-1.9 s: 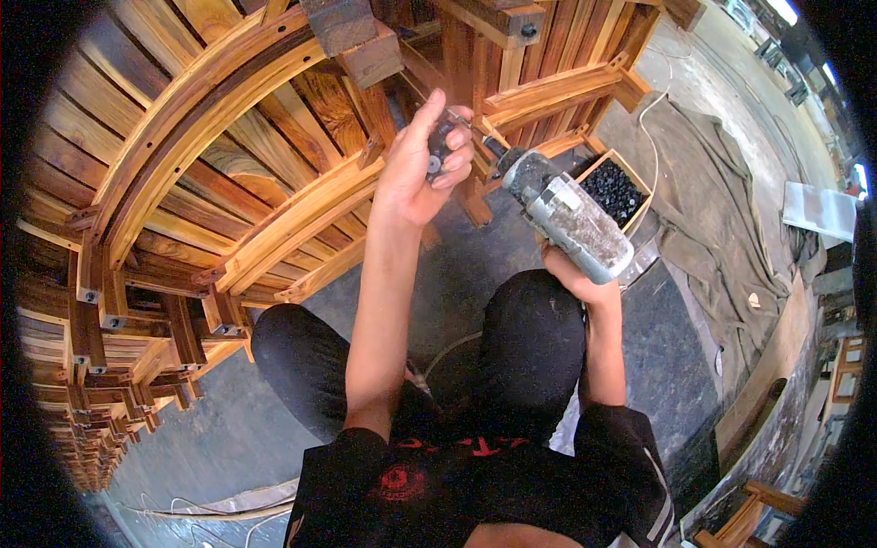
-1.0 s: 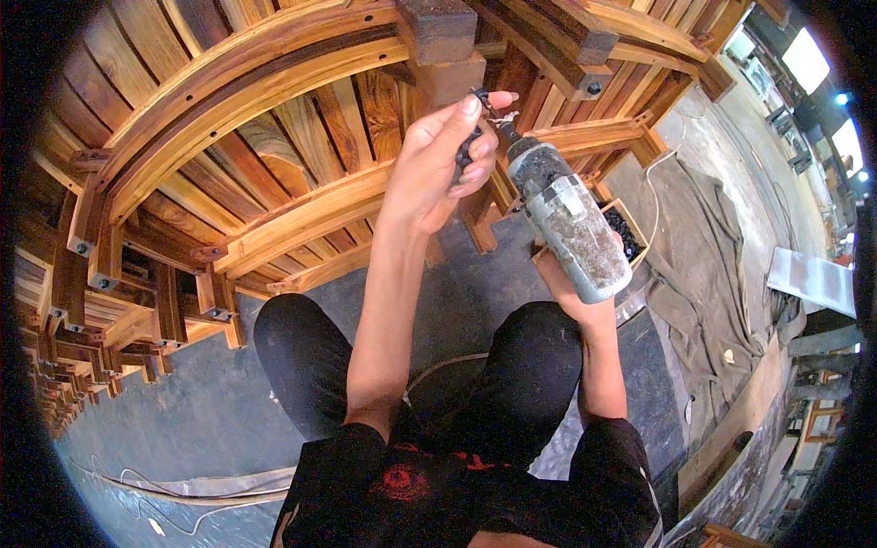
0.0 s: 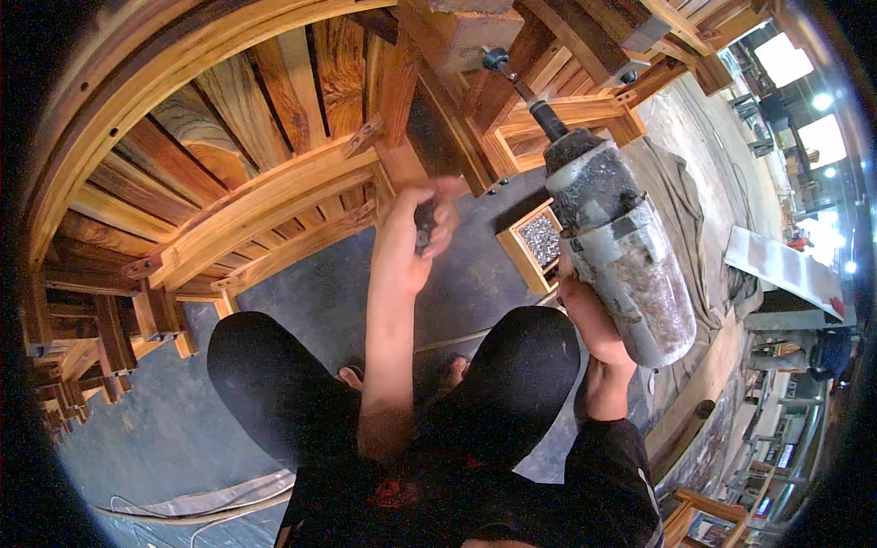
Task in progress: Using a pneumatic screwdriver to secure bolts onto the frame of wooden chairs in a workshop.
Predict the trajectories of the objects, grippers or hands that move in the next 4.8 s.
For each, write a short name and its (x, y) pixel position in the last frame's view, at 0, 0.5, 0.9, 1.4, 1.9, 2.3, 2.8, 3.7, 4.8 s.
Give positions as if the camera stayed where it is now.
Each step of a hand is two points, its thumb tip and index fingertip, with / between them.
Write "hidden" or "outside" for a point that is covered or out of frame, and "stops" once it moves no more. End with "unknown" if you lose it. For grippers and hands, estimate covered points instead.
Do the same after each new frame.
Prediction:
silver pneumatic screwdriver: (617, 247) (612, 248) (601, 237) (590, 235) (580, 234) (623, 256) (633, 272) (607, 277) (586, 275)
handful of black plastic foot pads and screws: (425, 223) (451, 231) (454, 241) (459, 245) (449, 247) (459, 244) (489, 232) (525, 201) (523, 214)
left hand: (435, 190)/(459, 185) (456, 202)/(469, 206) (457, 218)/(474, 207) (461, 225)/(480, 219) (452, 224)/(470, 219) (463, 221)/(475, 222) (494, 196)/(510, 201) (546, 168)/(563, 182) (539, 167)/(555, 180)
right hand: (546, 267)/(553, 235) (563, 275)/(574, 245) (594, 257)/(569, 241) (538, 281)/(557, 236) (535, 289)/(563, 220) (566, 298)/(582, 269) (587, 302)/(600, 281) (591, 313)/(593, 295) (560, 302)/(570, 284)

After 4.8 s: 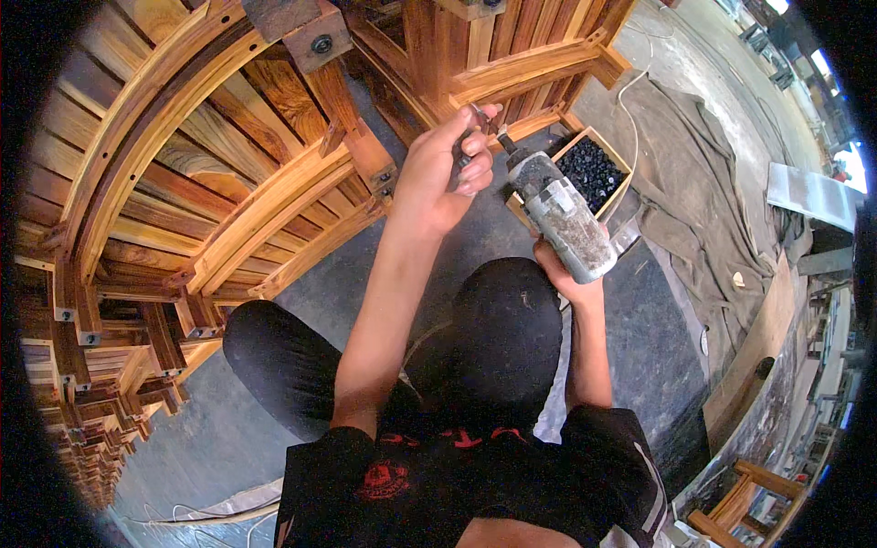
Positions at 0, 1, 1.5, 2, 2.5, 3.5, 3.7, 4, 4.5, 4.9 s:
silver pneumatic screwdriver: (560, 215) (543, 226) (578, 228) (567, 223) (562, 218) (615, 92) (618, 87) (632, 82) (652, 79) (645, 77)
handful of black plastic foot pads and screws: (459, 162) (438, 217) (436, 138) (450, 134) (456, 133) (479, 26) (482, 24) (484, 27) (454, 187) (469, 193)
round black foot pad with screw: hidden hidden hidden (461, 101) (472, 100) outside outside outside outside outside
left hand: (461, 114)/(484, 122) (458, 196)/(462, 199) (441, 94)/(466, 98) (455, 87)/(485, 95) (464, 86)/(491, 94) outside outside outside (459, 161)/(476, 147) (472, 169)/(486, 163)
right hand: (540, 248)/(544, 226) (537, 264)/(558, 219) (547, 253)/(549, 241) (545, 255)/(547, 239) (548, 247)/(550, 225) (583, 135)/(580, 110) (591, 136)/(586, 109) (595, 135)/(592, 110) (604, 142)/(604, 111) (598, 142)/(600, 115)

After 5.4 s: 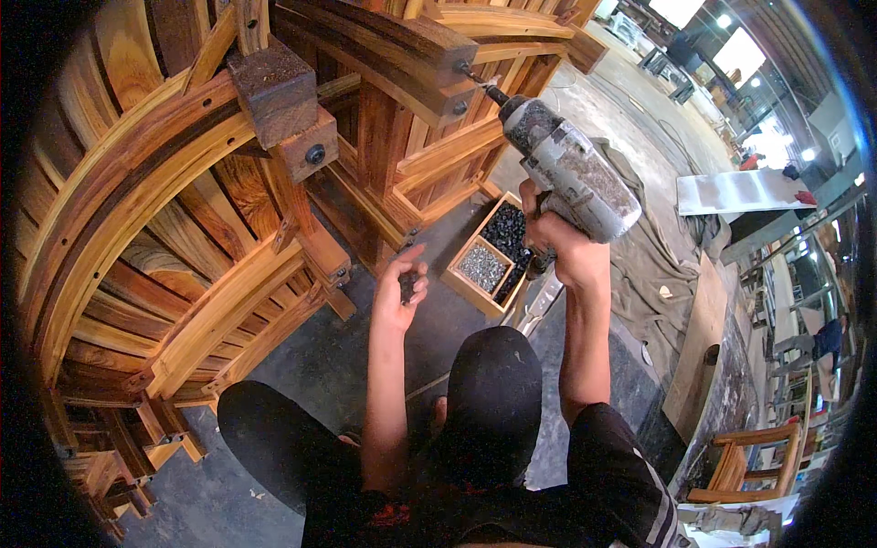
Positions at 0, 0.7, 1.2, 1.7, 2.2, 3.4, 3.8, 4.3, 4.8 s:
silver pneumatic screwdriver: (569, 169) (577, 177) (515, 238) (512, 242) (509, 259) (531, 247) (527, 248) (523, 244) (518, 240)
handful of black plastic foot pads and screws: (407, 285) (416, 287) (406, 283) (408, 269) (391, 220) (424, 199) (424, 201) (412, 195) (433, 217)
left hand: (409, 263)/(423, 251) (417, 267)/(429, 256) (411, 258)/(420, 266) (408, 228)/(419, 238) (388, 158)/(417, 164) (431, 142)/(455, 160) (428, 139)/(456, 151) (416, 137)/(440, 150) (439, 160)/(465, 163)
right hand: (535, 221)/(534, 196) (536, 233)/(536, 206) (505, 276)/(517, 235) (501, 285)/(509, 247) (506, 307)/(511, 271) (509, 289)/(506, 275) (501, 290)/(499, 278) (495, 286)/(490, 266) (483, 278)/(481, 258)

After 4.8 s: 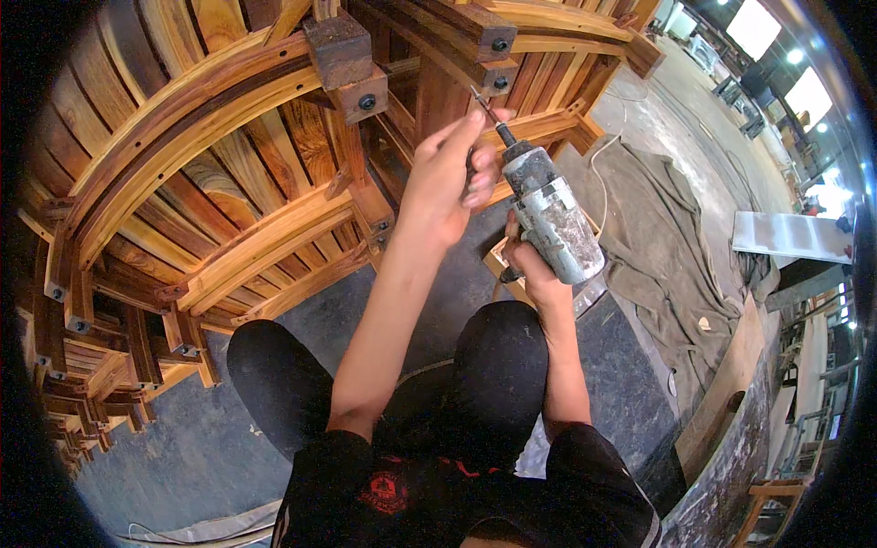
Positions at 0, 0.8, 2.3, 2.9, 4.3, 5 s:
silver pneumatic screwdriver: (552, 214) (539, 222) (525, 237) (508, 213) (531, 179) (573, 190)
handful of black plastic foot pads and screws: (470, 171) (401, 198) (395, 176) (382, 149) (429, 262) (439, 276)
round black foot pad with screw: hidden hidden hidden hidden (393, 55) (433, 50)
left hand: (480, 119)/(505, 128) (404, 175)/(424, 160) (397, 109)/(439, 128) (388, 82)/(428, 97) (432, 246)/(443, 231) (445, 261)/(460, 254)
right hand: (514, 245)/(515, 225) (504, 254)/(500, 235) (504, 271)/(506, 253) (486, 253)/(487, 218) (498, 237)/(487, 212) (515, 250)/(515, 226)

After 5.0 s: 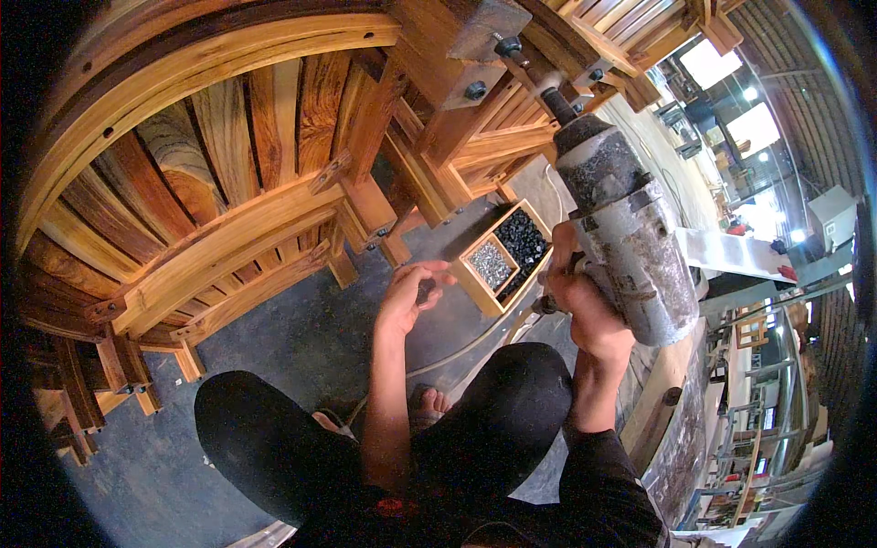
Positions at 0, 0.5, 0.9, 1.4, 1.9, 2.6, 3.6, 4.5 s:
silver pneumatic screwdriver: (626, 230) (628, 236) (612, 241) (624, 233) (629, 241) (635, 242) (618, 227) (610, 220)
handful of black plastic foot pads and screws: (425, 289) (430, 291) (429, 290) (428, 295) (419, 305) (431, 329) stops
left hand: (433, 273)/(447, 265) (438, 280)/(453, 266) (441, 269)/(451, 260) (436, 275)/(447, 270) (417, 283)/(429, 273) (438, 311)/(446, 309) (437, 316)/(442, 317) (438, 317)/(443, 322)
right hand: (562, 279)/(561, 255) (568, 273)/(574, 240) (540, 281)/(580, 229) (546, 297)/(557, 249) (548, 305)/(557, 274) (566, 285)/(573, 269) (547, 285)/(554, 248) (547, 275)/(555, 245)

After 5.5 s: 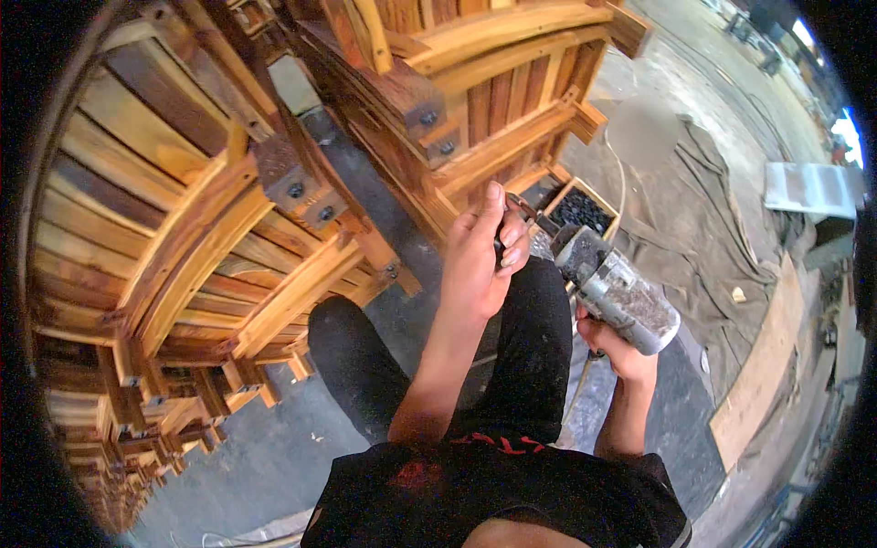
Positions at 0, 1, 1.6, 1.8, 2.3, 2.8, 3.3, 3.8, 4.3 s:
silver pneumatic screwdriver: (614, 289) (598, 305) (591, 306) (589, 309) (591, 309) (631, 341) (766, 395) hidden (765, 517)
handful of black plastic foot pads and screws: (499, 248) (495, 239) (459, 270) (461, 267) (458, 261) (498, 236) (579, 86) hidden hidden
left hand: (486, 190)/(509, 211) (507, 183)/(536, 197) (458, 251)/(468, 244) (464, 246)/(475, 241) (464, 231)/(478, 234) (504, 206)/(532, 206) (560, 27)/(609, 70) outside unknown
right hand: (583, 331)/(585, 308) (553, 324)/(560, 308) (552, 326)/(561, 310) (551, 330)/(558, 312) (559, 333)/(562, 307) (590, 344)/(602, 327) (732, 423)/(748, 384) unknown

